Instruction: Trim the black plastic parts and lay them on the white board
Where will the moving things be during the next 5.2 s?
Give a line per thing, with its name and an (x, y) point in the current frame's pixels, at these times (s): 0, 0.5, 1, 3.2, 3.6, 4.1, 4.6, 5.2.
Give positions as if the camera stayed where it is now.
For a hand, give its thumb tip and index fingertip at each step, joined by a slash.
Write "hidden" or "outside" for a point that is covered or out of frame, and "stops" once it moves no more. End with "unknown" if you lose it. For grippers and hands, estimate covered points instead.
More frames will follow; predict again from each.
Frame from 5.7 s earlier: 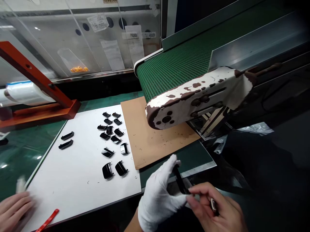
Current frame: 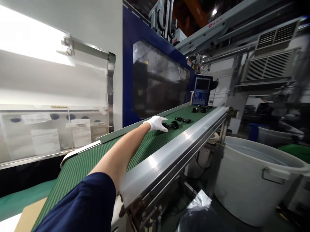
glossy black plastic part: (165, 125) (172, 125) hidden hidden hidden outside outside outside
glossy black plastic part: (174, 124) (192, 123) hidden hidden hidden hidden hidden hidden
black plastic sprue: (170, 125) (182, 125) hidden hidden hidden hidden hidden hidden
left hand: (167, 125)/(167, 121) (188, 142)/(173, 110) unknown

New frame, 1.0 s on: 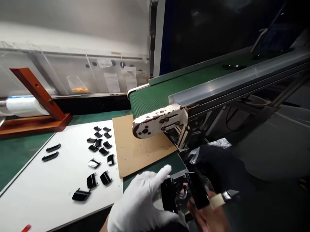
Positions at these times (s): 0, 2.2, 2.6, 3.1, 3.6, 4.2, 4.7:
trimming knife with cream handle: hidden hidden (187, 188) (193, 188) (181, 183) (182, 184) (179, 185)
glossy black plastic part: (169, 195) (159, 184) (161, 192) (145, 168) (138, 157) stops
glossy black plastic part: (198, 189) (171, 180) (175, 188) (181, 185) (163, 182) (159, 185) (159, 189)
black plastic sprue: (184, 192) (166, 182) (168, 189) (175, 188) (173, 180) (168, 182) (164, 184)
left hand: (177, 221)/(171, 166) (172, 200)/(159, 166) (171, 205)/(171, 187) (147, 172)/(149, 159) (165, 199)/(158, 161) (166, 196)/(160, 167) (164, 198)/(163, 172)

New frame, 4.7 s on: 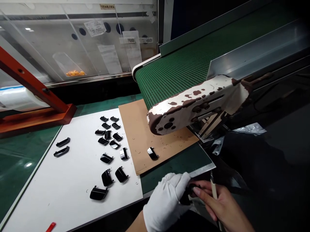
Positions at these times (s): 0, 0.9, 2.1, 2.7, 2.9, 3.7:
trimming knife with cream handle: (214, 192) (213, 193) hidden (210, 189) (218, 192) (260, 208)
glossy black plastic part: (186, 195) (187, 193) (195, 186) (195, 194) (195, 196) (193, 197)
left hand: (194, 206)/(191, 175) (191, 198)/(197, 180) (210, 205)/(200, 168) (220, 220)/(195, 167) (218, 222)/(194, 166) (215, 221)/(194, 170)

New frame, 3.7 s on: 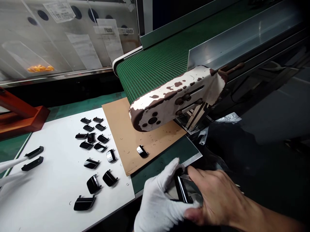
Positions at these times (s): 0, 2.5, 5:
trimming knife with cream handle: (238, 188) (224, 205) hidden
glossy black plastic part: (182, 189) (176, 176) (70, 183)
left hand: (201, 209)/(182, 162) (194, 189)/(170, 152) (147, 159)/(141, 141)
right hand: (185, 214)/(188, 184) (207, 227)/(199, 204) unknown

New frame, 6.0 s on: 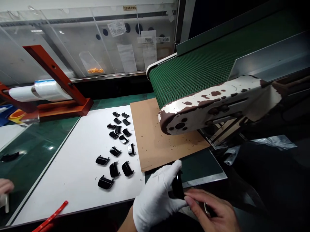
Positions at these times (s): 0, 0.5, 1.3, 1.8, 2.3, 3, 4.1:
trimming knife with cream handle: (207, 209) (200, 188) (221, 199) (241, 209) (236, 203) (236, 202) (242, 207)
glossy black plastic part: (177, 186) (179, 190) (185, 202) (183, 202) (183, 198) (183, 195) (185, 198)
left hand: (190, 202)/(181, 160) (194, 214)/(175, 160) outside/(186, 169) (201, 227)/(184, 169) (198, 224)/(181, 169) (196, 220)/(180, 166) (197, 220)/(181, 167)
right hand: (188, 198)/(184, 199) (204, 184)/(194, 190) outside/(186, 194) outside/(184, 191) (186, 225)/(184, 192) (188, 223)/(190, 201) (189, 226)/(190, 200)

